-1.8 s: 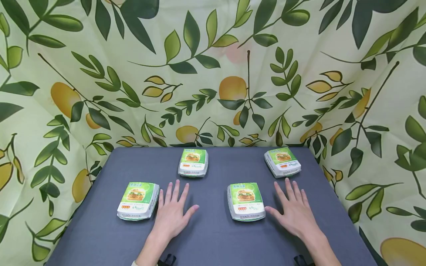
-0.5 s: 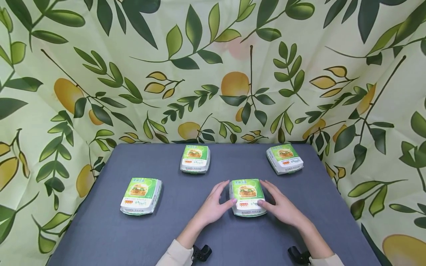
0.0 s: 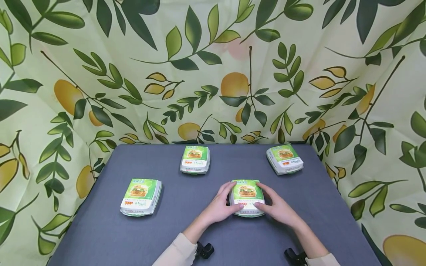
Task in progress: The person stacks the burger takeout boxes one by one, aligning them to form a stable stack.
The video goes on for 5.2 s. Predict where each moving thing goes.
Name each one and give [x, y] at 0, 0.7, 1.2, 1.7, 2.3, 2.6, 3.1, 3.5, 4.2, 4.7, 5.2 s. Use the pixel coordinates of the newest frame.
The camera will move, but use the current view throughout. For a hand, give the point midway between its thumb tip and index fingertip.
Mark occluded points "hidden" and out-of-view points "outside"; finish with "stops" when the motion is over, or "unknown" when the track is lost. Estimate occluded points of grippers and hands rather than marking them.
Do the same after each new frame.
green and white burger box: [247, 197] [236, 198] [228, 200] stops
left hand: [242, 195] [231, 196] [222, 198] [217, 200] [220, 200] stops
right hand: [258, 194] [247, 196] [237, 198] [231, 199] [233, 198] [237, 198] [259, 184] [277, 168] [299, 152] [299, 155] [298, 158]

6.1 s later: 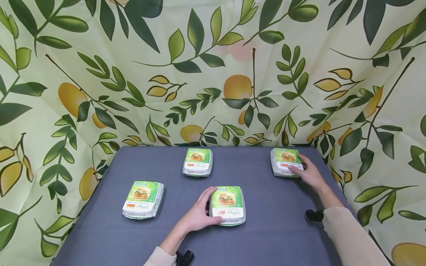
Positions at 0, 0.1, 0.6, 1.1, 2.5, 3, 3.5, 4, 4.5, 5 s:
green and white burger box: [287, 162] [287, 162] [286, 163] [283, 161] [261, 168] [254, 178] [246, 187] [244, 189] [242, 190] [238, 192]
right hand: [298, 160] [298, 160] [298, 161] [296, 160] [274, 169] [266, 178] [257, 187] [253, 189] [251, 191] [247, 192]

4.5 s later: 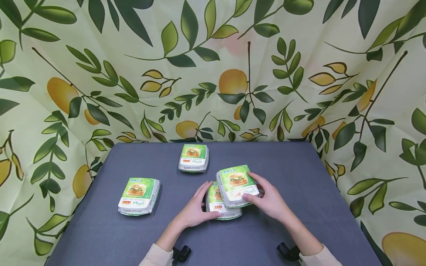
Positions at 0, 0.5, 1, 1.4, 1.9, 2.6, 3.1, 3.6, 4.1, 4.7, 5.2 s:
green and white burger box: [238, 185] [234, 187] [227, 189] stops
left hand: [218, 199] [215, 194] [217, 190] [216, 188] [217, 189] [217, 190] [217, 189] [217, 189] [217, 190] [216, 192] [202, 179]
right hand: [247, 186] [243, 188] [239, 190] [240, 189] [240, 190] stops

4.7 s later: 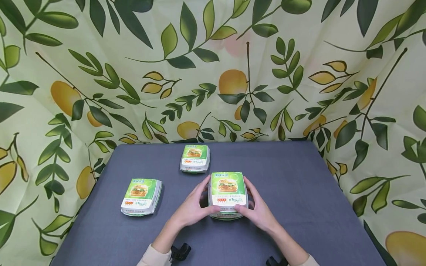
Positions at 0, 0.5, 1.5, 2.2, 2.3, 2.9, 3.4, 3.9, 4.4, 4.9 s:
left hand: [217, 192] [203, 179] [193, 159] [195, 158] [195, 158] [194, 158] [192, 159] [190, 160] [191, 161] [198, 165]

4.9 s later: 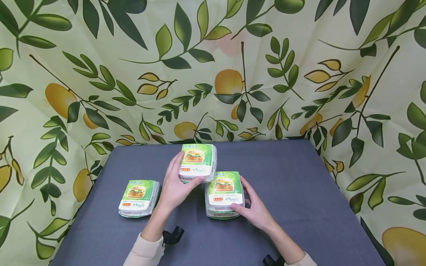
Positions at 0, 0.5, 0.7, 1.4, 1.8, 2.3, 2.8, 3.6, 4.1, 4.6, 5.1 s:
green and white burger box: [198, 163] [205, 167] [209, 169] [217, 173] [219, 175] [220, 176] [223, 178] stops
left hand: [195, 165] [202, 170] [205, 172] [214, 177] [214, 178] [216, 180] [217, 182] [217, 179] stops
right hand: [238, 191] [238, 192] [238, 191] [238, 191] [238, 191] [243, 188] [243, 182] [243, 179] [241, 180] stops

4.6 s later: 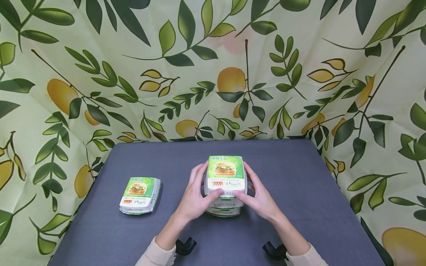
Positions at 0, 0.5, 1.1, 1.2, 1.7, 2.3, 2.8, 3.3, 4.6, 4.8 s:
green and white burger box: [140, 195] [140, 195] [140, 195] [140, 195] [140, 195] [140, 195] [141, 195] [144, 192] [165, 166] [169, 164]
left hand: [217, 177] [217, 177] [207, 178] [203, 178] [168, 179] [135, 186] [135, 194] [138, 194] [160, 171] [164, 169]

